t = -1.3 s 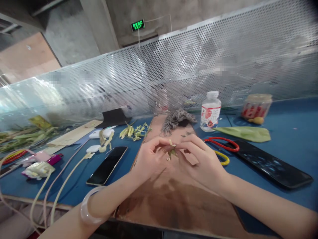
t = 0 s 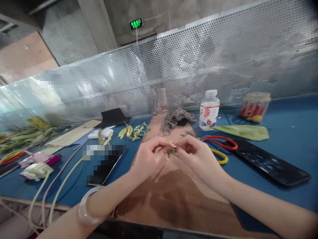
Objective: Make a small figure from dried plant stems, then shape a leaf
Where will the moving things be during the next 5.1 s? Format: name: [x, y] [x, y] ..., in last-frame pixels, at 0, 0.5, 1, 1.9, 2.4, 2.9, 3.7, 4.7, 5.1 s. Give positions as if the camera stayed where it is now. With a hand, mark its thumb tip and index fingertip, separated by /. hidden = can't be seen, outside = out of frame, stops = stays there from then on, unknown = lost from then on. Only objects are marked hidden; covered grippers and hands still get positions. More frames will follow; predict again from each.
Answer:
small green plant-stem figure: [173, 150] [172, 150] [171, 149] [170, 146] [168, 146] [169, 146] [169, 147] [169, 153] [170, 151]
left hand: [171, 147]/[173, 147] [171, 147]/[172, 148] [169, 146]/[171, 148] [168, 143]/[169, 145] [167, 142]/[168, 144] [170, 144]/[171, 144] [169, 143]/[170, 142] [169, 150]/[169, 148] [167, 148]/[168, 145]
right hand: [176, 149]/[179, 151] [178, 148]/[177, 150] [173, 147]/[175, 148] [181, 152]/[179, 154] [180, 149]/[181, 153] [173, 147]/[169, 145] [179, 148]/[172, 149] [178, 151]/[176, 156] [179, 150]/[177, 155]

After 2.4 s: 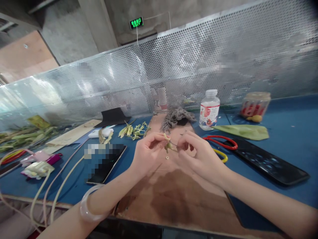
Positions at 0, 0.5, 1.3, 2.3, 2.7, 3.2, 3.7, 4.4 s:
small green plant-stem figure: [168, 145] [169, 145] [169, 146] [169, 152] [170, 150] [171, 151] [172, 147] [174, 147]
left hand: [168, 141]/[168, 143] [170, 143]/[171, 144] [169, 142]/[170, 142] [169, 149]/[169, 147] [167, 147]/[168, 144] [167, 148]/[168, 141] [165, 144]/[164, 138] [167, 145]/[167, 139]
right hand: [180, 148]/[181, 152] [173, 146]/[169, 144] [179, 147]/[173, 148] [178, 150]/[176, 155] [179, 150]/[177, 154] [182, 149]/[181, 154] [184, 146]/[183, 149] [182, 143]/[180, 145]

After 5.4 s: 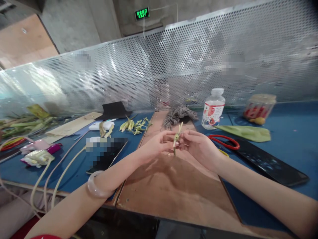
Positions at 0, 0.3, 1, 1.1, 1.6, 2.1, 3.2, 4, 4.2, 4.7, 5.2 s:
small green plant-stem figure: [177, 138] [177, 140] [173, 145] [173, 144] [178, 142] [179, 142] [177, 144] [177, 144] [177, 145] [174, 139] [181, 158]
left hand: [178, 146]/[179, 134] [169, 140]/[176, 132] [174, 137]/[173, 138] [173, 136]/[173, 138] [176, 138]/[177, 139] [176, 141]/[180, 143] [173, 143]/[180, 147] [174, 144]/[181, 147] [174, 144]/[180, 148] [170, 131]/[170, 144] [179, 159]/[174, 165]
right hand: [183, 134]/[185, 139] [184, 137]/[185, 139] [180, 143]/[180, 147] [179, 142]/[179, 146] [180, 135]/[177, 136] [181, 133]/[180, 137] [178, 136]/[180, 142] [179, 135]/[180, 142] [178, 135]/[180, 143] [184, 145]/[178, 145] [191, 162]/[186, 160]

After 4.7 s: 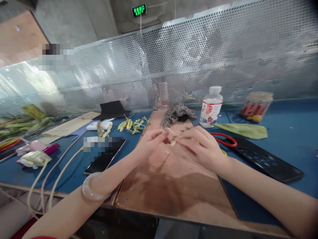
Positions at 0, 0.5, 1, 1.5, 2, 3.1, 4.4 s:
small green plant-stem figure: [171, 138] [179, 156] [178, 157] [180, 157] [179, 154] [180, 156] [179, 156]
left hand: [168, 130]/[168, 143] [177, 158]/[173, 163] [177, 159]/[174, 163] [172, 160]/[175, 166] [174, 159]/[175, 163] [179, 154]/[175, 147] [178, 156]/[178, 156]
right hand: [182, 144]/[176, 144] [189, 161]/[184, 158] [185, 158]/[182, 162] [186, 155]/[184, 161] [188, 156]/[185, 162] [184, 155]/[177, 147] [183, 156]/[175, 142]

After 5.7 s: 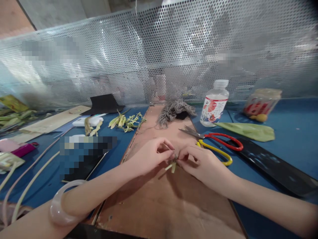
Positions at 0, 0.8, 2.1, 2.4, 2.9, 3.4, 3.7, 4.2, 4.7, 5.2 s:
left hand: [175, 153]/[174, 153] [177, 160]/[180, 160] [176, 157]/[175, 159] [177, 157]/[176, 160] [176, 158]/[176, 161] [177, 159]/[176, 162] [177, 159]/[176, 162] [177, 161]/[177, 162] stops
right hand: [182, 161]/[181, 164] [178, 157]/[181, 161] [183, 158]/[181, 156] [184, 158]/[180, 156] [184, 156]/[180, 160] [184, 156]/[182, 162] [184, 157]/[183, 163] stops

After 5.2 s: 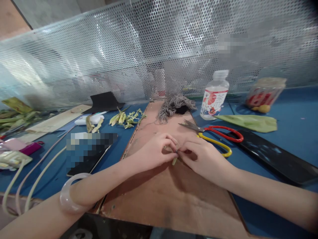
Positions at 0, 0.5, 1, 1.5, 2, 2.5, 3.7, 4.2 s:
left hand: [177, 154]/[177, 156] [175, 153]/[177, 155] [174, 151]/[175, 153] [173, 149]/[172, 154] [169, 149]/[168, 154] [180, 161]/[175, 155] [176, 149]/[171, 155] [173, 150]/[170, 154]
right hand: [182, 151]/[182, 158] [184, 151]/[181, 157] [184, 152]/[185, 159] [187, 150]/[189, 158] [187, 151]/[186, 155] [187, 152]/[188, 156] [189, 157]/[187, 161] [189, 154]/[187, 156]

